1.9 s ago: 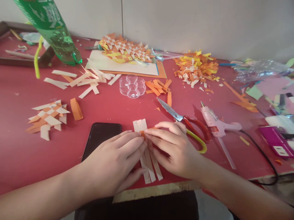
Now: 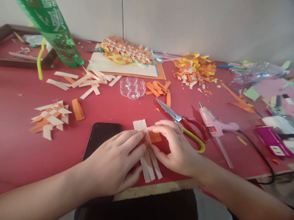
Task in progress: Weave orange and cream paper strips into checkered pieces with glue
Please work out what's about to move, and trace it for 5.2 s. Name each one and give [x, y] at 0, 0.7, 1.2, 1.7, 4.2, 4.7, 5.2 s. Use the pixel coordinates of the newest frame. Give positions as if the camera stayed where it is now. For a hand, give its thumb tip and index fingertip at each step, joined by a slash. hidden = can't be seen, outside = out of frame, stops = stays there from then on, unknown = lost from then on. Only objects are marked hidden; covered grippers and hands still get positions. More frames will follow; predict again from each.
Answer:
pink hot glue gun: [212, 123] [212, 123] [211, 123] [196, 141] [208, 121] stops
left hand: [138, 163]/[147, 146] [138, 164]/[147, 146] [137, 162]/[147, 146] [137, 162]/[147, 147] [133, 161]/[146, 147] [134, 161]/[145, 146] [131, 158]/[146, 146]
right hand: [156, 143]/[151, 132] [156, 144]/[150, 129] [224, 129]/[215, 119] [200, 142]/[197, 145] [230, 123]/[212, 110] [154, 137]/[147, 136] [155, 137]/[146, 135]

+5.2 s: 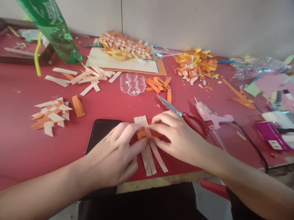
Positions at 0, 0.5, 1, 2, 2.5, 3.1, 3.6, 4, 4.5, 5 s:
left hand: [133, 154]/[147, 141] [132, 148]/[139, 141] [133, 151]/[143, 140] [136, 153]/[148, 136] [138, 153]/[146, 137] [133, 144]/[140, 144] [127, 131]/[139, 127] [138, 136]/[128, 109] [139, 130]/[133, 109] [140, 126]/[139, 110]
right hand: [156, 133]/[147, 131] [155, 133]/[148, 131] [155, 133]/[150, 132] [153, 133]/[151, 133] [153, 132]/[153, 134] [159, 131]/[149, 129] [159, 129]/[147, 124] [158, 129]/[155, 125] [158, 134]/[161, 117] unknown

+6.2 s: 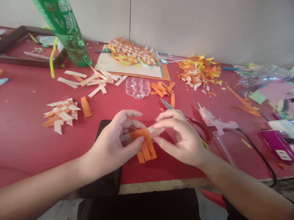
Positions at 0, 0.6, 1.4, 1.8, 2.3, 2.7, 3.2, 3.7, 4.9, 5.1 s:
orange and cream woven paper piece with long loose strips: [144, 141] [146, 148] [150, 139] [153, 140] [152, 141] [152, 141] [150, 142] [150, 149] [138, 121] [141, 126]
pink hot glue gun: [213, 122] [213, 122] [213, 122] [213, 122] [213, 122] [213, 122] [213, 122] [213, 122] [227, 148] [231, 154]
left hand: [141, 138]/[140, 119] [145, 143]/[145, 116] [141, 138]/[149, 119] [145, 137]/[147, 120] [147, 140]/[147, 122] [143, 138]/[147, 141] [152, 145]/[150, 133] [150, 142]/[148, 145] [130, 121]/[134, 117] [134, 124]/[140, 123]
right hand: [157, 135]/[156, 129] [159, 141]/[152, 138] [160, 131]/[160, 135] [161, 130]/[163, 136] [161, 132]/[163, 137] [158, 135]/[161, 143] [155, 143]/[158, 146] [156, 138]/[161, 146] unknown

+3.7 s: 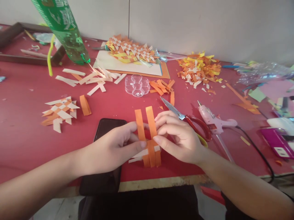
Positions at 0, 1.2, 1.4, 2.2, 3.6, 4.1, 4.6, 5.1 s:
orange and cream woven paper piece with long loose strips: [150, 147] [137, 119] [140, 124] [139, 125] [138, 125] [139, 125] [139, 124] [141, 126]
pink hot glue gun: [212, 120] [227, 146] [229, 151] [183, 150] hidden hidden [224, 112] [215, 114]
left hand: [149, 140]/[147, 143] [130, 119]/[133, 115] [133, 122]/[139, 121] [134, 124]/[144, 117] [134, 125]/[140, 127] [134, 124]/[145, 119] [131, 124]/[137, 120] [131, 124]/[139, 123]

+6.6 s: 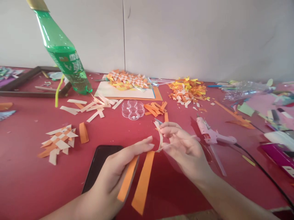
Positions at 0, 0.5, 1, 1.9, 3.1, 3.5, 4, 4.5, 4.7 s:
left hand: [142, 166]/[148, 146] [142, 169]/[147, 159] [130, 164]/[144, 164] [137, 145]/[139, 148] [136, 145]/[137, 150] [133, 138]/[136, 147] [143, 148]/[140, 150] [145, 148]/[140, 146] [146, 150]/[140, 148]
right hand: [163, 143]/[163, 134] [163, 155]/[167, 155] [166, 157]/[168, 156] [164, 143]/[162, 148] [158, 151]/[158, 155] [158, 153]/[159, 157] [159, 153]/[161, 160] stops

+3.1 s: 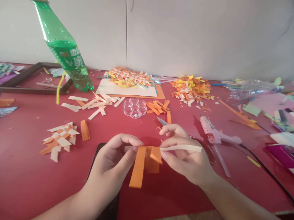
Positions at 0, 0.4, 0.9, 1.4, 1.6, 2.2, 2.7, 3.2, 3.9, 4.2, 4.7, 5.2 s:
orange and cream woven paper piece with long loose strips: [150, 155] [150, 158] [153, 158] [155, 158] [155, 158] [154, 158] [152, 159] [153, 161] stops
left hand: [138, 144]/[139, 149] [135, 137]/[139, 146] [146, 147]/[142, 149] [148, 147]/[142, 145] [149, 149]/[142, 147] [148, 148]/[142, 148] [148, 153]/[142, 149] [147, 150]/[141, 148] [146, 148]/[142, 147] [147, 147]/[142, 146] [146, 148]/[142, 147] [148, 152]/[143, 151]
right hand: [161, 150]/[160, 154] [161, 152]/[162, 156] [162, 152]/[164, 159] [163, 151]/[165, 159] [162, 152]/[166, 160] [163, 152]/[166, 160] [172, 148]/[173, 133] [166, 158]/[161, 161] [170, 158]/[162, 162] [171, 157]/[162, 161] [171, 157]/[162, 161] [167, 154]/[162, 150]

